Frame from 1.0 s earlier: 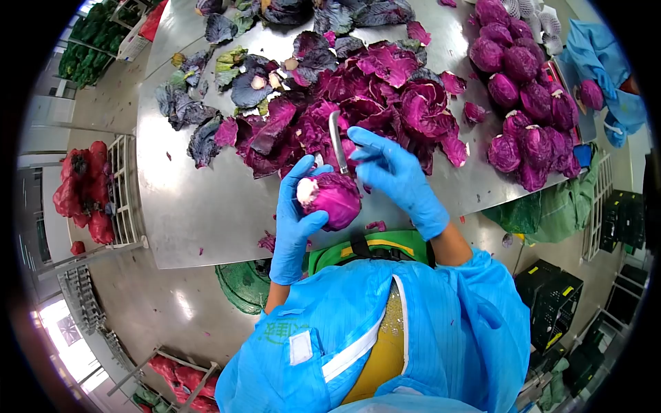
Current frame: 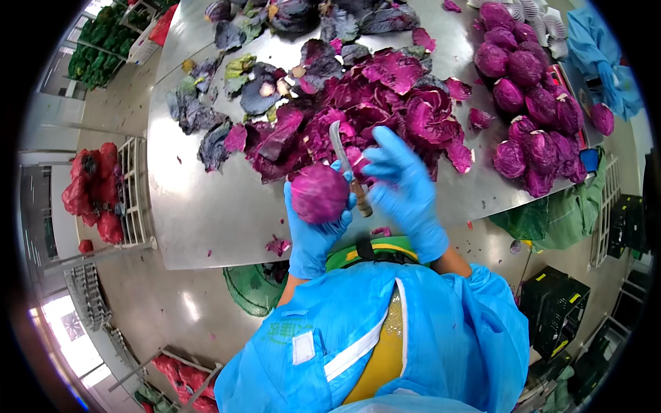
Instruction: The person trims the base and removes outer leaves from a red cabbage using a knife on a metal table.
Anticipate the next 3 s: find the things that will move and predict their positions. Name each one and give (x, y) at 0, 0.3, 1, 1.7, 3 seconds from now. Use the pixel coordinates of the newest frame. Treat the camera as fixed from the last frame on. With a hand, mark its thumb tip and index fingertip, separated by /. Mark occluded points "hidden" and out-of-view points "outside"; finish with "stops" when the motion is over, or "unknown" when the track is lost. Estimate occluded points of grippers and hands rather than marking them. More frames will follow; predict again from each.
peeled red cabbage head: (319, 194) (297, 199) (324, 218) (322, 213) (375, 194)
curved knife with dark handle: (347, 169) (347, 171) (345, 209) (340, 208) (377, 149)
left hand: (289, 181)/(334, 165) (282, 188)/(324, 166) (341, 231)/(307, 194) (338, 214)/(313, 197) (382, 234)/(328, 160)
right hand: (366, 191)/(379, 140) (345, 178)/(356, 148) (357, 224)/(352, 200) (348, 216)/(351, 203) (368, 232)/(385, 151)

